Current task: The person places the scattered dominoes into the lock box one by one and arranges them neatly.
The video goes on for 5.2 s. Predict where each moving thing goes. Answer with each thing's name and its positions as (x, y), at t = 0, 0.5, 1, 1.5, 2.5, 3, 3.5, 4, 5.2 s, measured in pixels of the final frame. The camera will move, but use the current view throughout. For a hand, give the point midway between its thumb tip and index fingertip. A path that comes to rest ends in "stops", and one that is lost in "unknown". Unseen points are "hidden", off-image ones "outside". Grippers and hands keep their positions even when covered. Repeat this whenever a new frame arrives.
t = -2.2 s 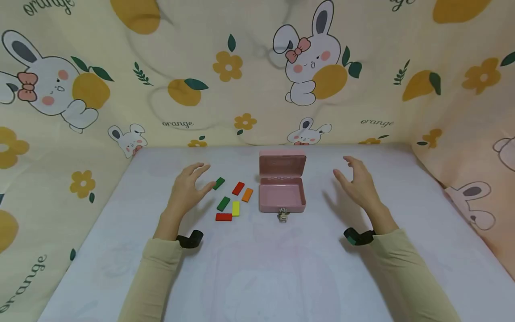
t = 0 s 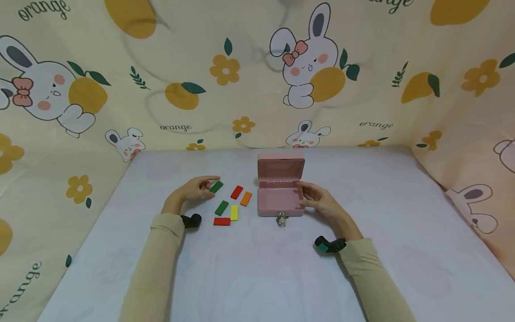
green domino: (216, 186) (218, 188) (218, 189) (219, 188) (228, 188) (235, 189) (243, 190) (248, 189) (267, 189)
left hand: (221, 187) (222, 189) (221, 190) (222, 189) (231, 189) (239, 190) (247, 191) (252, 190) (270, 190)

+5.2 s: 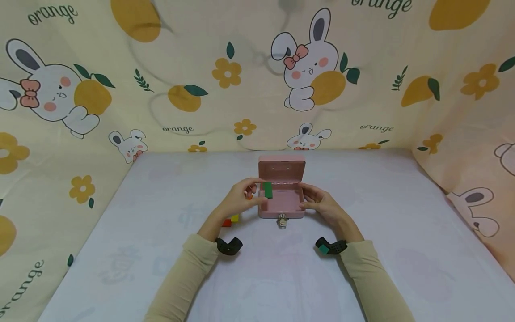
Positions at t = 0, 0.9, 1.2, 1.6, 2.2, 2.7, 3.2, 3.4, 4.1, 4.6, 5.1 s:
green domino: (268, 191) (282, 193) (285, 193) (291, 195) (294, 196) (297, 197) (297, 198) stops
left hand: (271, 192) (285, 194) (288, 195) (295, 197) (298, 197) stops

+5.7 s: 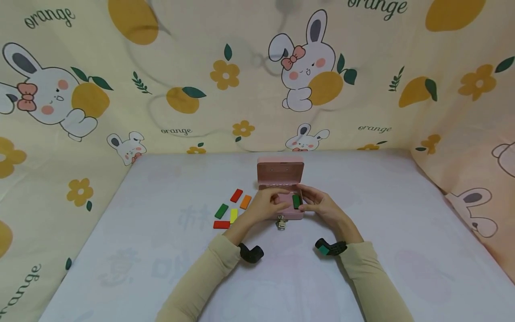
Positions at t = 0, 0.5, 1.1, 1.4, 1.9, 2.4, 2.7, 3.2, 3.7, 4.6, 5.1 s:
yellow domino: (234, 216) (234, 216) (234, 216) (234, 216) (234, 216) (234, 216) (234, 216) (234, 216) (235, 215) (238, 213) (244, 209)
left hand: (294, 199) (289, 203) (269, 202) (261, 202) (247, 207) (242, 212) (238, 213) (239, 215) (239, 216) (243, 214) (248, 211)

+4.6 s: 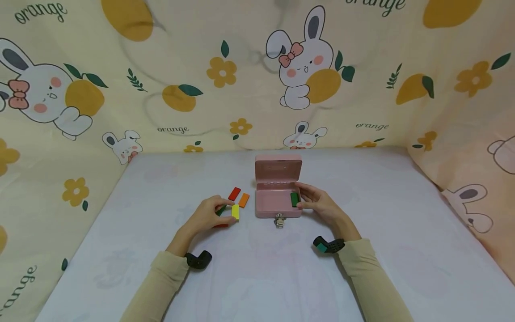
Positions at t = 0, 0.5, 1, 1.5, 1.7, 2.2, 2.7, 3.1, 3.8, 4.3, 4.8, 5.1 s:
yellow domino: (236, 212) (242, 207) (246, 204) (255, 199) (257, 197) (264, 196) (269, 196) (274, 197) (281, 197) (286, 197) stops
left hand: (241, 212) (246, 209) (251, 206) (259, 200) (261, 199) (268, 198) (274, 197) (279, 198) (286, 198) (290, 199) stops

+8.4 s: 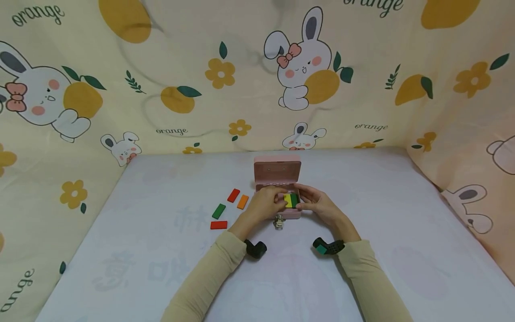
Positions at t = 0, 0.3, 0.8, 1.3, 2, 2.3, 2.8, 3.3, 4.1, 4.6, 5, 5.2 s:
left hand: (292, 197) (290, 197) (284, 198) (277, 198) (264, 195) (260, 193) (252, 193) (246, 192) (241, 195) stops

